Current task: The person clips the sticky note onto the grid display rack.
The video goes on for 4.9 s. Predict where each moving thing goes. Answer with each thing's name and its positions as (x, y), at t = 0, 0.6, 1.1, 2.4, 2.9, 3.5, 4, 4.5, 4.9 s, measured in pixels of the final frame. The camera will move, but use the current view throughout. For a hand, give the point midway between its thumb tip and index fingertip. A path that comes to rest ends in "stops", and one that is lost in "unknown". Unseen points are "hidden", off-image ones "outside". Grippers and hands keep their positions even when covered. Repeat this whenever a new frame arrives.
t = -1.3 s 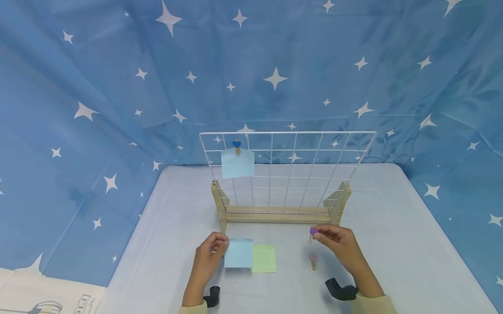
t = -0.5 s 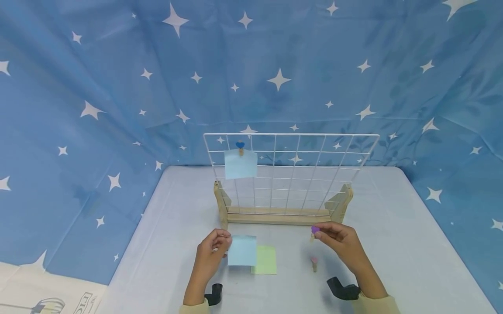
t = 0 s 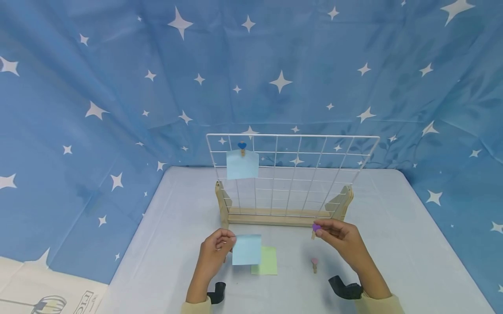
light blue sticky note: (247, 249) (249, 248) (250, 244) (251, 235) (252, 232) (254, 229) (256, 224) (258, 221) (258, 220)
purple heart clothespin: (315, 230) (314, 227) (314, 225) (315, 222) (317, 215) (317, 210) (316, 207) stops
left hand: (239, 239) (241, 236) (242, 233) (242, 224) (244, 222) (246, 217) (247, 213) (248, 209) (248, 208)
right hand: (320, 229) (320, 226) (319, 225) (319, 222) (322, 215) (322, 208) stops

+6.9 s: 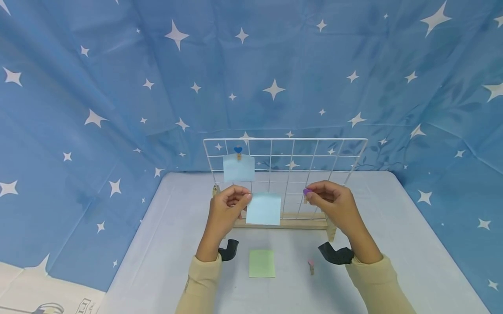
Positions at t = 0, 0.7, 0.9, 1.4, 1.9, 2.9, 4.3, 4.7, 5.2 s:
light blue sticky note: (264, 208) (269, 203) (269, 201) (272, 194) (274, 188) (278, 179) (281, 174) stops
purple heart clothespin: (306, 194) (303, 190) (302, 190) (302, 186) (302, 181) (302, 174) (300, 166) (299, 163) (297, 158)
left hand: (255, 196) (260, 191) (260, 188) (264, 181) (267, 176) (268, 168) (272, 162) stops
right hand: (312, 194) (308, 189) (307, 189) (307, 184) (308, 180) (307, 172) (306, 163) (304, 160) (303, 156)

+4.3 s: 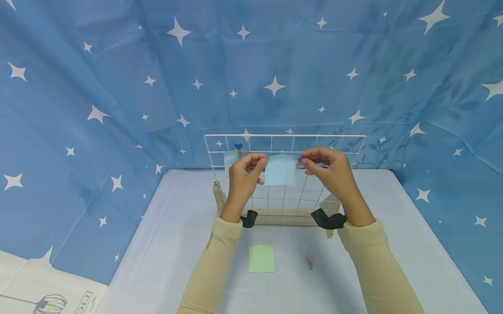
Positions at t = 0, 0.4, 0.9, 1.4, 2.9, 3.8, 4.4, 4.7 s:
purple heart clothespin: (299, 162) (298, 159) (296, 155) (292, 149) (279, 149) stops
left hand: (271, 158) (271, 158) (271, 155) (271, 154) (271, 153) (268, 160) (267, 167) (267, 172)
right hand: (305, 159) (304, 157) (303, 153) (299, 146) (286, 145) (295, 154) (297, 164) (299, 169)

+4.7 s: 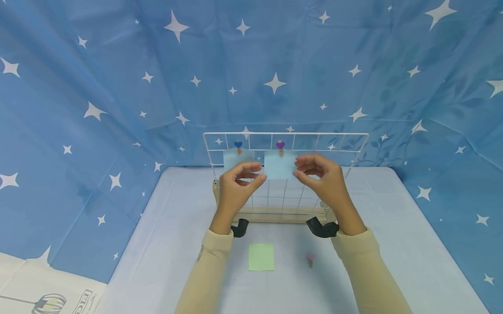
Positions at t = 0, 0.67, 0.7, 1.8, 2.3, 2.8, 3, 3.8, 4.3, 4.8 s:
left hand: (267, 172) (267, 179) (266, 180) (264, 192) (264, 198) (262, 203) (262, 206) (262, 214) (262, 219) (261, 223)
right hand: (300, 168) (306, 177) (307, 177) (316, 190) (319, 196) (321, 201) (321, 203) (326, 213) (329, 217) (329, 221)

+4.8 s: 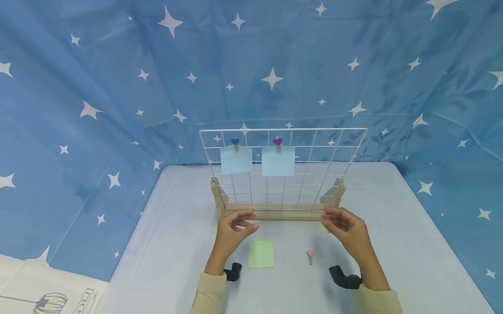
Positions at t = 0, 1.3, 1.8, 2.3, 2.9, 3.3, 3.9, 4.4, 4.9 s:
left hand: (260, 220) (260, 229) (260, 231) (261, 236) (260, 237) (258, 238) (255, 241) stops
right hand: (328, 218) (326, 228) (324, 232) (322, 236) (321, 240) (320, 243) (318, 248) (316, 253) (316, 253)

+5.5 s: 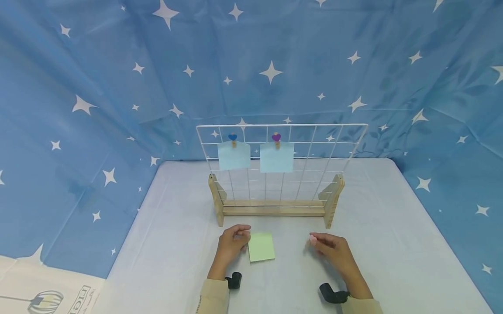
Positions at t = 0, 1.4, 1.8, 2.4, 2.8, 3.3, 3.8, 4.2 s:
green sticky note: (261, 247) (267, 239) (268, 237) (271, 236) (271, 234) (272, 230) (272, 227) (273, 225)
pink heart clothespin: (312, 241) (317, 224) (320, 221) (322, 220) (323, 218) (325, 215) (326, 213) (328, 211)
left hand: (254, 234) (260, 227) (261, 224) (264, 222) (263, 220) (264, 216) (263, 213) (263, 211)
right hand: (315, 239) (323, 223) (325, 218) (327, 219) (328, 215) (329, 213) (330, 210) (331, 209)

